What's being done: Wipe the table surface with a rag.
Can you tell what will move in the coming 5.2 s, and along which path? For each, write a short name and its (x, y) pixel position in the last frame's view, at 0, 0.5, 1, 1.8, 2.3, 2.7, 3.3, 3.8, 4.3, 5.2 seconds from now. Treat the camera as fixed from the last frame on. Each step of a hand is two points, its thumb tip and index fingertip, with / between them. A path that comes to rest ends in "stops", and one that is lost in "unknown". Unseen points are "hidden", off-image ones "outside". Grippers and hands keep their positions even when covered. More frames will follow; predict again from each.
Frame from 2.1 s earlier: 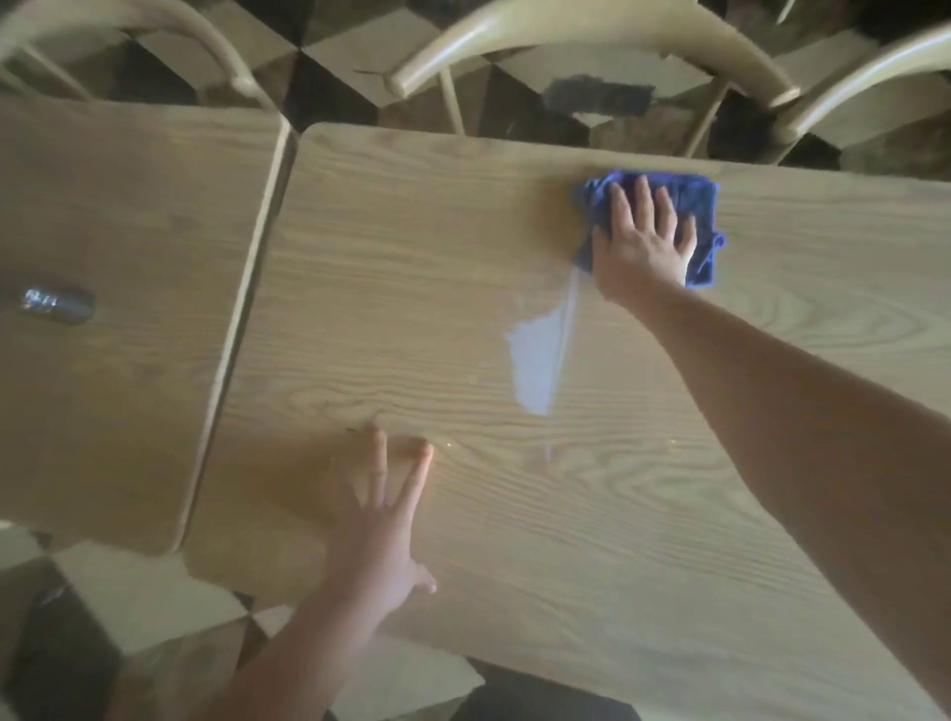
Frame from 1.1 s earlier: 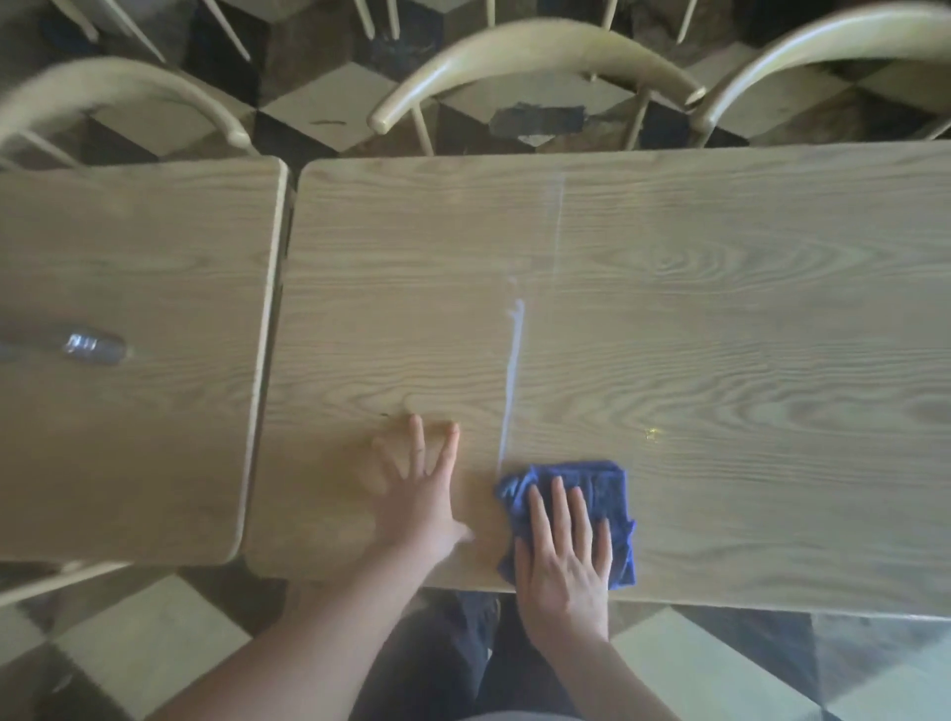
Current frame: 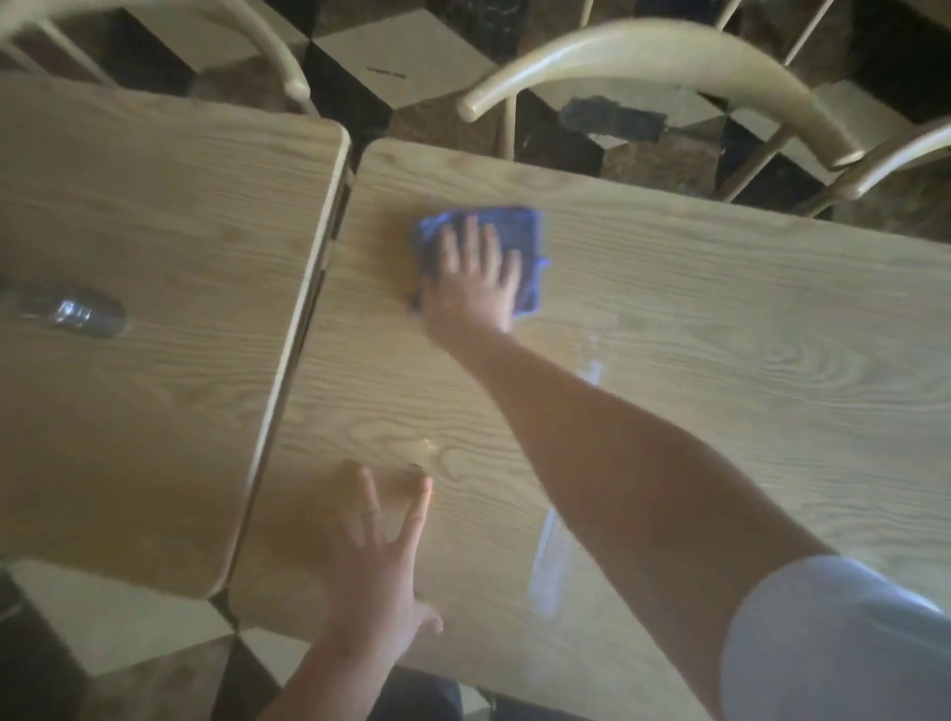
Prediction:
blue rag: (480, 259) (675, 333) (765, 436) (446, 432) (804, 664) (696, 521) (401, 500) (750, 675) (377, 539) (781, 541)
left hand: (456, 616)/(420, 474) (458, 622)/(420, 475) (456, 616)/(420, 474) (395, 668)/(379, 609) (431, 642)/(398, 574) (421, 659)/(401, 590) outside/(395, 636) (375, 720)/(385, 634) (337, 720)/(341, 643) (459, 636)/(420, 539)
right hand: (423, 295)/(450, 239) (624, 351)/(641, 308) (709, 394)/(762, 390) (419, 484)/(411, 437) (745, 631)/(795, 610) (624, 486)/(682, 473) (368, 552)/(362, 493) (689, 627)/(745, 618) (342, 588)/(342, 526) (727, 528)/(769, 491)

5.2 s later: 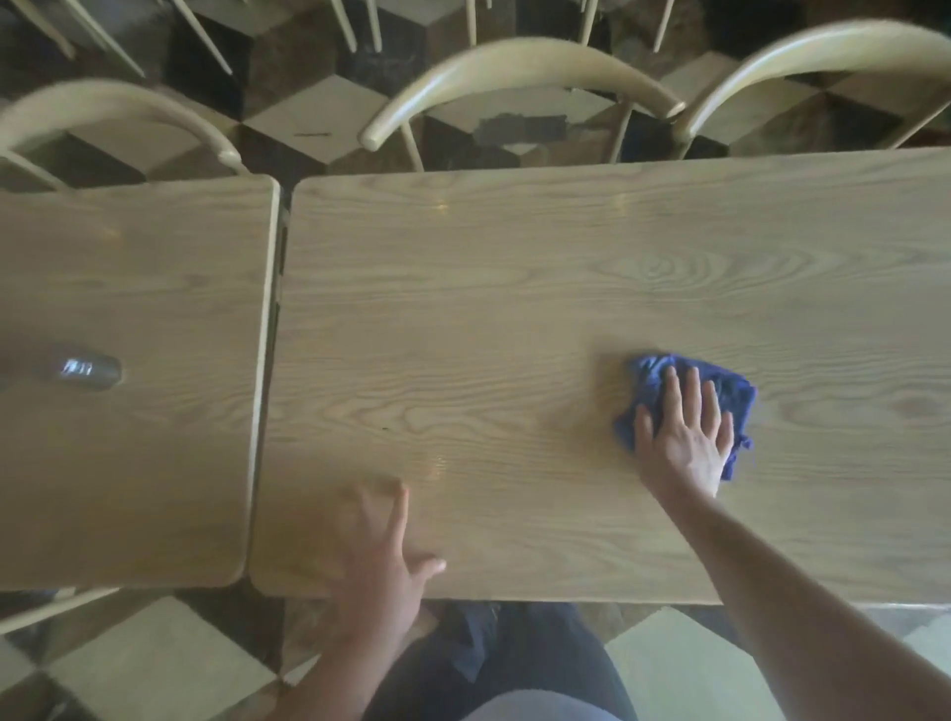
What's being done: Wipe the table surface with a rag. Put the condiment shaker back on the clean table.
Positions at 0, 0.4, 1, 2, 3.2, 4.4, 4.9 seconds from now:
blue rag: (688, 410) (493, 286) (401, 398) (647, 520) outside outside outside
left hand: (449, 554)/(399, 481) (447, 551)/(394, 479) (456, 591)/(410, 514) (512, 588)/(538, 531) (900, 570)/(893, 499) (944, 616)/(923, 550) outside/(720, 719)
right hand: (645, 412)/(673, 376) (456, 312)/(469, 269) (381, 443)/(373, 399) (597, 530)/(617, 481) outside outside (927, 681)/(884, 651)

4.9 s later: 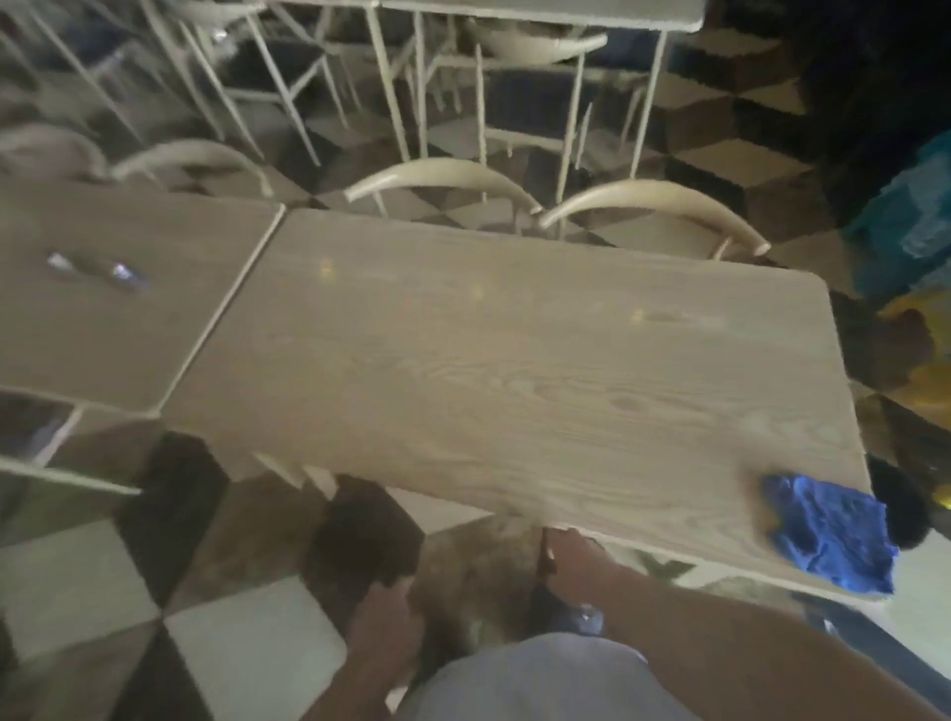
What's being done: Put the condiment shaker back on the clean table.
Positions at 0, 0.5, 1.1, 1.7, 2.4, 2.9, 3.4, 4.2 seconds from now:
left hand: (418, 608)/(409, 579) outside/(244, 716) outside outside outside outside (10, 293)/(8, 279) (40, 278)/(37, 264)
right hand: (547, 565)/(538, 553) (351, 607)/(358, 599) (187, 576)/(198, 565) (74, 493)/(86, 495) (17, 419)/(24, 414) (37, 366)/(62, 363) (62, 308)/(103, 302) (79, 284)/(104, 276)

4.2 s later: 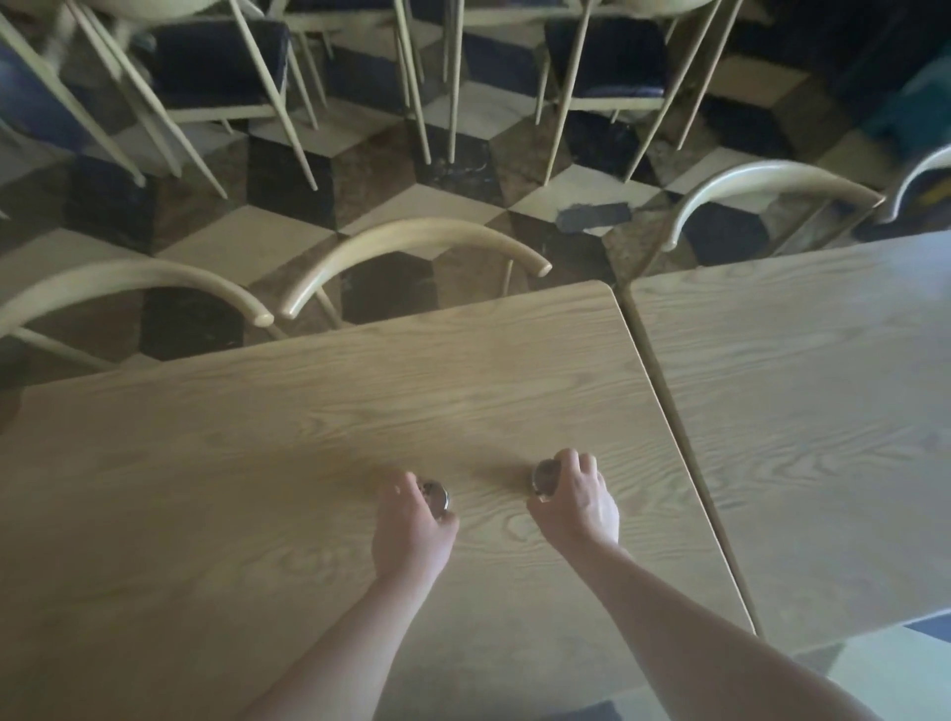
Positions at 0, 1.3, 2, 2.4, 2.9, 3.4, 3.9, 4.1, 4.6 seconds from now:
slim glass shaker with metal lid: (431, 498) outside outside outside outside outside outside outside outside
wide glass shaker with metal lid: (548, 477) outside outside outside outside outside outside outside outside
left hand: (447, 513)/(421, 493) outside outside outside outside outside outside outside outside
right hand: (535, 499)/(556, 471) outside outside outside outside outside outside outside outside

